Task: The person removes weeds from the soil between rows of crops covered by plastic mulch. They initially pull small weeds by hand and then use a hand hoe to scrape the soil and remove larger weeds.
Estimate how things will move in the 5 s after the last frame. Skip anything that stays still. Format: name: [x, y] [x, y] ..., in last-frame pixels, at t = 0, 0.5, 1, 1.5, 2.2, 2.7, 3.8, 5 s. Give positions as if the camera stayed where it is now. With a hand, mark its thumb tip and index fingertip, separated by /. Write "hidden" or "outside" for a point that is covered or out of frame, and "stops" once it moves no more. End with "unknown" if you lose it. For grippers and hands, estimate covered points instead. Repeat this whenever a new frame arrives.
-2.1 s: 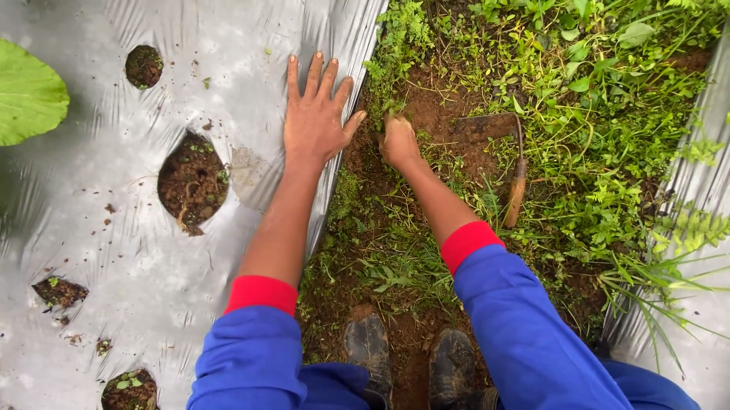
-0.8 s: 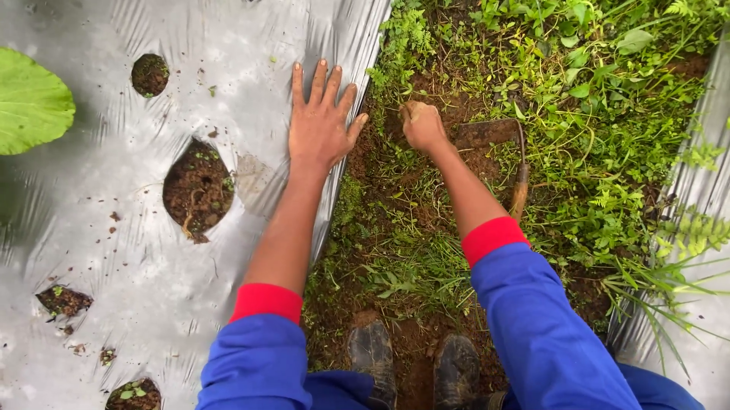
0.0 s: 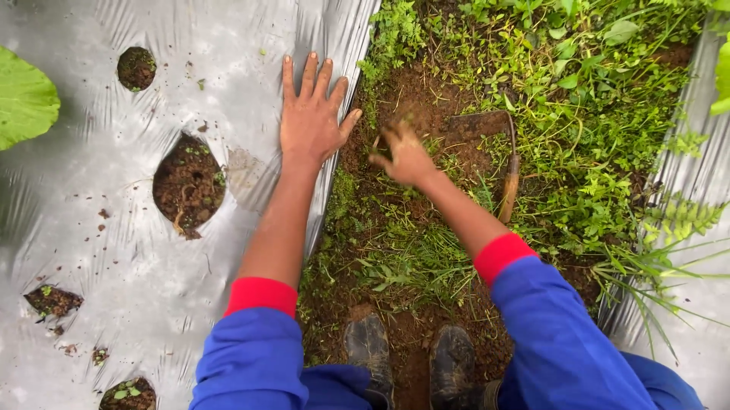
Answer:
hand hoe with wooden handle: [513, 141] [513, 141] [513, 141] [513, 141] [513, 141] [513, 141] [527, 114] [576, 85]
left hand: [365, 115]/[347, 74] [368, 116]/[348, 75] [362, 117]/[347, 82] [366, 112]/[349, 80] [433, 154]/[437, 135] [444, 160]/[435, 152] [436, 167]/[433, 160] [441, 165]/[434, 163]
right hand: [365, 153]/[381, 125] [392, 197]/[390, 175] [403, 153]/[393, 154] [384, 147]/[374, 140] [421, 177]/[434, 163] [465, 191]/[474, 175] [523, 134]/[515, 148] [569, 105]/[537, 127]

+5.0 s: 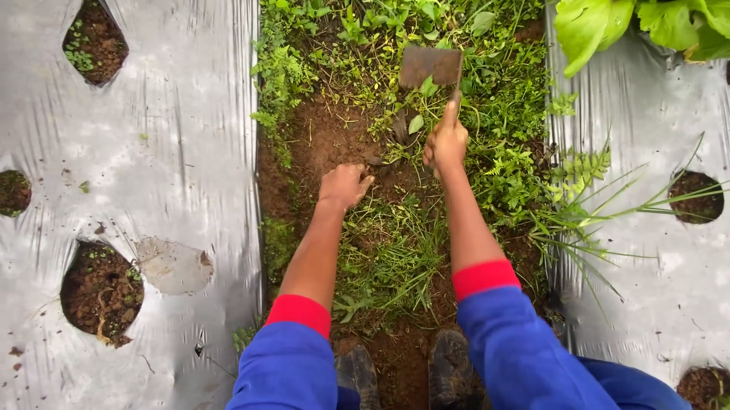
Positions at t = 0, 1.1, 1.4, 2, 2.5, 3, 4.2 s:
hand hoe with wooden handle: [457, 80] [407, 64] [413, 104] [430, 33] [415, 95] [426, 113] [433, 148]
left hand: [369, 182]/[364, 181] [377, 186]/[369, 164] [374, 184]/[365, 160] [382, 192]/[361, 160] [378, 186]/[359, 139] [380, 190]/[359, 150] [386, 196]/[357, 131]
right hand: [451, 102]/[432, 128] [403, 78]/[392, 104] [412, 122]/[402, 149] [422, 55]/[405, 86] [409, 110]/[397, 137] [426, 139]/[412, 166] [428, 178]/[415, 202]

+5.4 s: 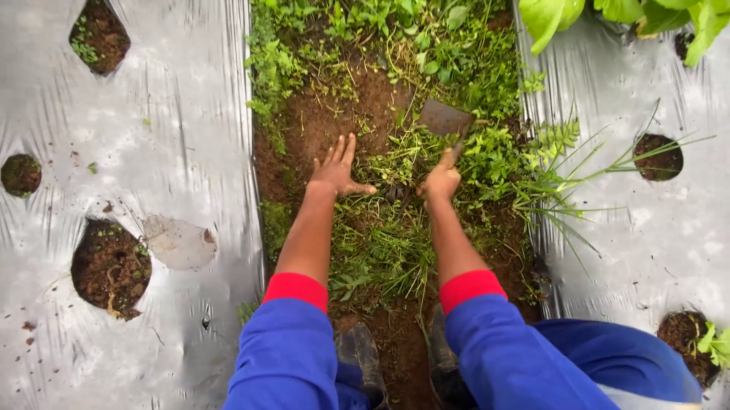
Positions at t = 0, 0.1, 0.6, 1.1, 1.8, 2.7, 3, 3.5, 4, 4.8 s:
hand hoe with wooden handle: [465, 132] [444, 159] [454, 132] [413, 176] [398, 228] [429, 204] [403, 155] [376, 185] [418, 255] [399, 190]
pile of pulled weeds: [386, 251] [386, 251] [386, 251] [386, 251] [366, 239] [382, 253] [383, 262] [392, 260] [379, 267] [360, 211]
left hand: [380, 194]/[353, 136] [383, 193]/[357, 135] [376, 196]/[348, 151] [377, 175]/[354, 137] [368, 163]/[360, 172] [394, 302]/[400, 239] [381, 315]/[396, 251] [367, 310]/[401, 254] [353, 287]/[397, 264] [331, 231]/[381, 193]
right hand: [449, 150]/[433, 167] [434, 175]/[413, 193] [443, 158]/[429, 179] [408, 193]/[395, 218] [392, 264]/[392, 275] [422, 223]/[412, 246] [407, 175]/[400, 202] [394, 198]/[410, 218] [411, 265]/[406, 288] [395, 183]/[391, 215]

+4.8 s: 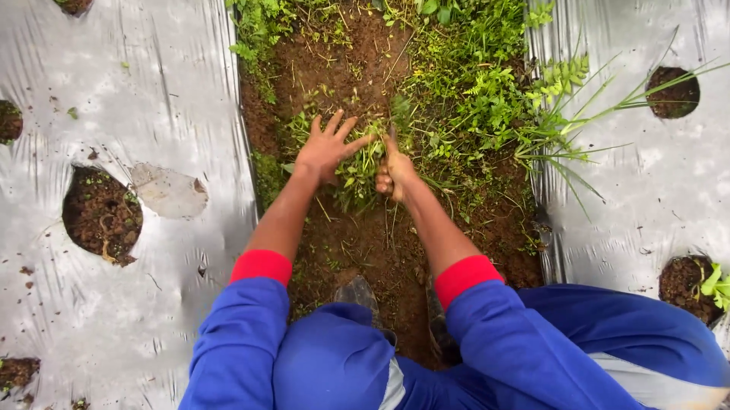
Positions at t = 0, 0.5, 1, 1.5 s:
left hand: [326, 179]/[376, 137] [335, 187]/[370, 137] [332, 188]/[369, 133] [341, 184]/[371, 133]
right hand: [388, 122]/[384, 156] [437, 146]/[439, 135] [358, 187]/[367, 190] [403, 164]/[390, 171]

